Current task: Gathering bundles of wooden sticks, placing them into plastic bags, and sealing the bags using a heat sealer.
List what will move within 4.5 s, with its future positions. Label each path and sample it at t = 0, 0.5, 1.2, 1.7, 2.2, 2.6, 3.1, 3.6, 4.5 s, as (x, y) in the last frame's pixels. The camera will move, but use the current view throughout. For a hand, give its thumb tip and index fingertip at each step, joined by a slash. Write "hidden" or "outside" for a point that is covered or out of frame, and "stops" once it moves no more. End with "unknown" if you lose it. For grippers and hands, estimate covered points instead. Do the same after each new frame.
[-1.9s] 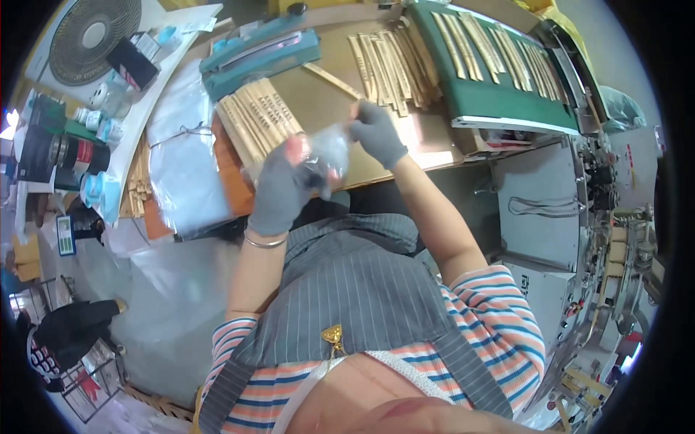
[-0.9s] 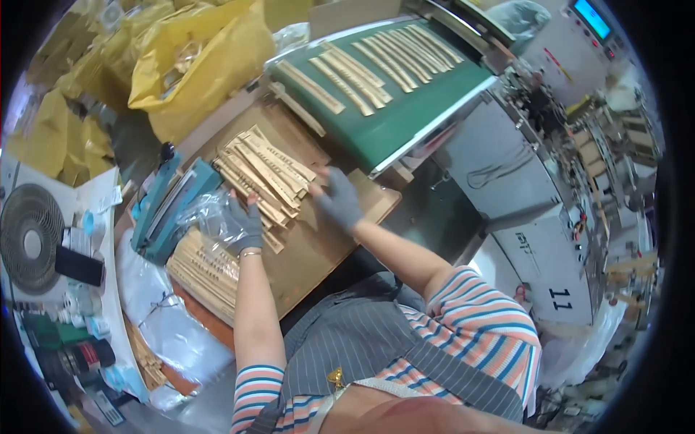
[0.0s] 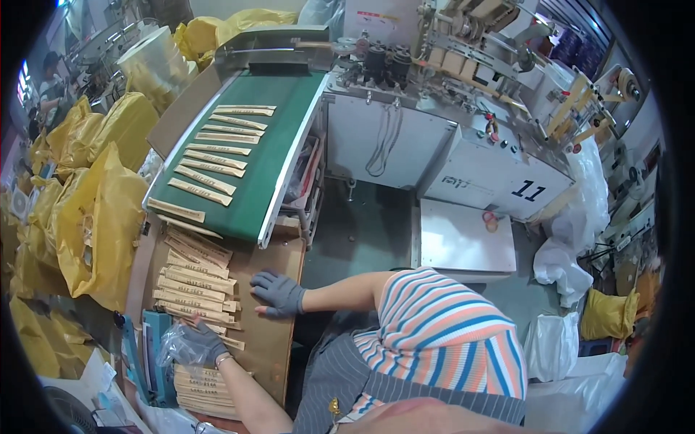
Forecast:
small clear plastic bag: (180, 345) (188, 356) (189, 340) (178, 369) (189, 373) (207, 378) (231, 382) (210, 357) (195, 384)
bundle of paper-sleeved wooden sticks: (198, 284) (198, 284) (200, 285) (168, 322) (213, 359) (285, 377) (288, 378) (211, 363) (201, 396)
left hand: (193, 317)/(178, 322) (200, 322)/(187, 330) (175, 301)/(181, 309) (192, 328)/(166, 321) (242, 358)/(211, 344) (241, 385)/(240, 357) (283, 397)/(272, 400) (180, 372)/(172, 367) (154, 377)/(140, 358)
right hand: (259, 310)/(255, 291) (215, 188)/(216, 167) (177, 260)/(190, 240) (181, 325)/(163, 303) (224, 377)/(184, 340) (221, 370)/(218, 382) (242, 336)/(244, 364) (197, 322)/(187, 312) (173, 346)/(167, 332)

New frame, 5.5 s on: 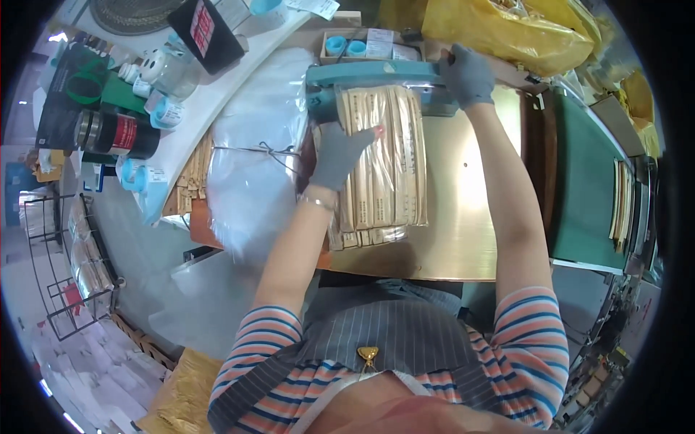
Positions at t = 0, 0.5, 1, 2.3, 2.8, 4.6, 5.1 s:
small clear plastic bag: (383, 155) (386, 150) (253, 285) hidden hidden hidden hidden
bundle of paper-sleeved wooden sticks: (383, 158) (386, 152) (261, 291) hidden hidden hidden hidden
sealed pack of sleeved sticks: (353, 233) (356, 224) (268, 333) hidden hidden hidden hidden
few loose paper stick sleeves: hidden hidden hidden hidden hidden (497, 262) (482, 262)
large translucent plastic sack: (206, 298) (206, 298) (206, 298) (216, 309) hidden outside outside
left hand: (374, 138)/(365, 128) (328, 180)/(317, 172) (213, 311)/(196, 297) (171, 329)/(156, 324) (406, 191)/(400, 172) (466, 293)/(455, 296) (447, 283)/(441, 297)
right hand: (443, 53)/(453, 60) (422, 99)/(442, 93) (277, 276)/(263, 245) (297, 246)/(299, 219) (475, 263)/(483, 239) (549, 253)/(539, 242) (519, 259)/(503, 256)

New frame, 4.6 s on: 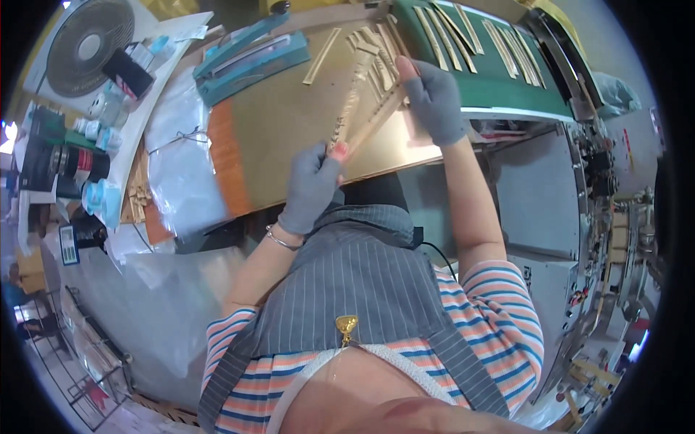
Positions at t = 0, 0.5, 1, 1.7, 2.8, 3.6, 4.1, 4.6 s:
few loose paper stick sleeves: (356, 109) (335, 110) (331, 81) (368, 125) (344, 111) outside hidden hidden
bare wooden chopsticks: hidden hidden (333, 168) (393, 72) (556, 121) hidden hidden hidden
bundle of paper-sleeved wooden sticks: (380, 56) (380, 56) (380, 56) (380, 56) (380, 56) (380, 56) (380, 56) (397, 62)
left hand: (349, 149)/(348, 164) (325, 148)/(333, 168) (321, 118)/(338, 129) (341, 161)/(350, 186) (319, 138)/(330, 155) outside (305, 98)/(305, 105) (152, 160)/(151, 162)
right hand: (397, 73)/(392, 79) (353, 83)/(350, 96) (361, 135)/(352, 124) (384, 71)/(369, 77) (562, 106)/(561, 103) (577, 226)/(584, 230) (404, 62)/(417, 37) (409, 54)/(426, 50)

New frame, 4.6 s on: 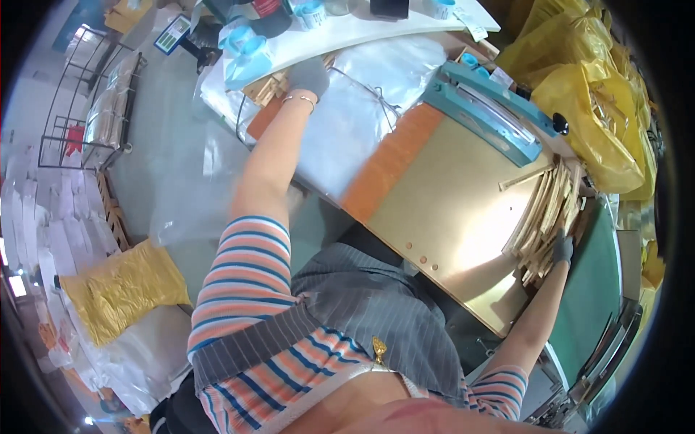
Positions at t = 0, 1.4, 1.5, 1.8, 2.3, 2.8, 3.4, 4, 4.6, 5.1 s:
few paper-sleeved wooden sticks: hidden (439, 148) (479, 194) (479, 194) hidden hidden hidden hidden hidden hidden
bundle of paper-sleeved wooden sticks: (545, 217) (517, 202) (521, 209) (523, 215) (509, 212) (498, 212) (498, 227) (415, 283) (418, 290) (427, 286)
small clear plastic bag: hidden hidden hidden hidden hidden hidden hidden hidden (440, 203) (460, 247)
left hand: (320, 66)/(316, 65) (431, 150)/(438, 151) (414, 132)/(408, 124) (300, 73)/(281, 73) (537, 190)/(512, 183) (498, 251)/(504, 222) (477, 259)/(508, 211) (342, 169)/(335, 163) (437, 180)/(433, 194) (424, 291)/(405, 285)
right hand: (558, 225)/(568, 234) (551, 210)/(552, 222) (549, 219)/(553, 225) (546, 239)/(548, 244) (529, 190)/(531, 202) (502, 242)/(514, 215) (482, 259)/(534, 211) (459, 230)/(446, 224) (475, 246)/(463, 228) (455, 286)/(442, 254)

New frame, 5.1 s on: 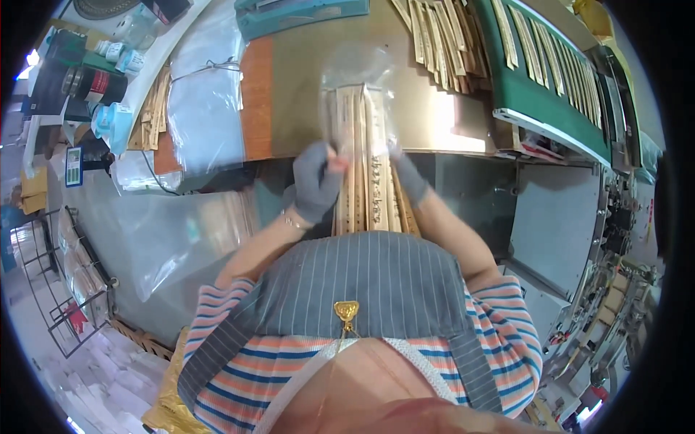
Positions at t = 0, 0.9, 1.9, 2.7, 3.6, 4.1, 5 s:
teal heat sealer with lever: (302, 13) hidden outside (304, 1) stops
bundle of paper-sleeved wooden sticks: (366, 163) (374, 38) (316, 50) (315, 51) (281, 79) stops
small clear plastic bag: (359, 106) (376, 26) (316, 46) (315, 49) (281, 79) stops
bundle of paper-sleeved wooden sticks: (440, 41) (440, 41) (440, 41) (440, 41) (426, 49) (392, 22) (358, 157)
left hand: (350, 163)/(333, 173) outside (309, 29)/(309, 30) (301, 53)/(306, 54) (424, 23)/(402, 22) (400, 43)/(383, 5) (269, 138)/(270, 134)
right hand: (382, 139)/(358, 128) outside outside outside (442, 18)/(463, 35) (406, 26)/(405, 8) (327, 80)/(333, 90)

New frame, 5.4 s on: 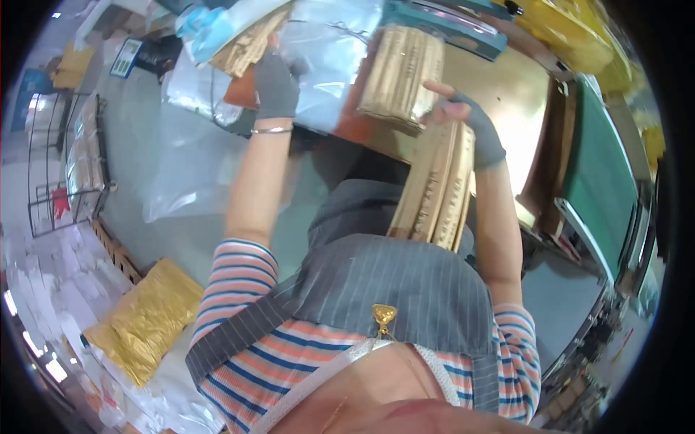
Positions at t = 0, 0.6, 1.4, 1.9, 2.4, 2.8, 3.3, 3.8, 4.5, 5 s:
teal heat sealer with lever: (447, 22) (447, 22) (447, 22) (451, 16) (455, 10) (436, 11) (439, 10) (430, 9) stops
bundle of paper-sleeved wooden sticks: (402, 74) (402, 74) (402, 74) (402, 74) (402, 74) (402, 74) (402, 74) (382, 116) (359, 97) (237, 196)
small clear plastic bag: (402, 74) (402, 74) (402, 74) (402, 74) (402, 74) (402, 74) (402, 74) (382, 116) (359, 97) (237, 196)
bundle of paper-sleeved wooden sticks: (437, 182) (462, 198) (524, 101) (528, 103) (452, 93) (437, 70) (437, 65) (390, 89) (369, 78) (224, 188)
small clear plastic bag: (317, 81) (476, 74) (520, 99) (529, 96) (452, 87) (437, 69) (436, 65) (390, 88) (372, 77) (228, 185)
large translucent plastic sack: (201, 168) (201, 168) (201, 168) (201, 168) (201, 168) (201, 168) (201, 168) (201, 168) (211, 179) (206, 220)
left hand: (295, 53)/(301, 64) (519, 118)/(503, 115) (472, 53)/(464, 50) (566, 71)/(560, 61) (459, 72)/(447, 73) (435, 41)/(420, 47) (437, 37)/(421, 45) (376, 67)/(373, 65) (165, 199)/(167, 209) (186, 241)/(203, 245)
right hand: (454, 108)/(428, 89) (492, 129)/(476, 101) (570, 112)/(573, 106) (565, 98)/(574, 96) (521, 9)/(530, 17) (491, 9)/(500, 16) (488, 17)/(498, 22) (405, 103)/(402, 88) (413, 73)/(391, 59) (253, 192)/(220, 173)

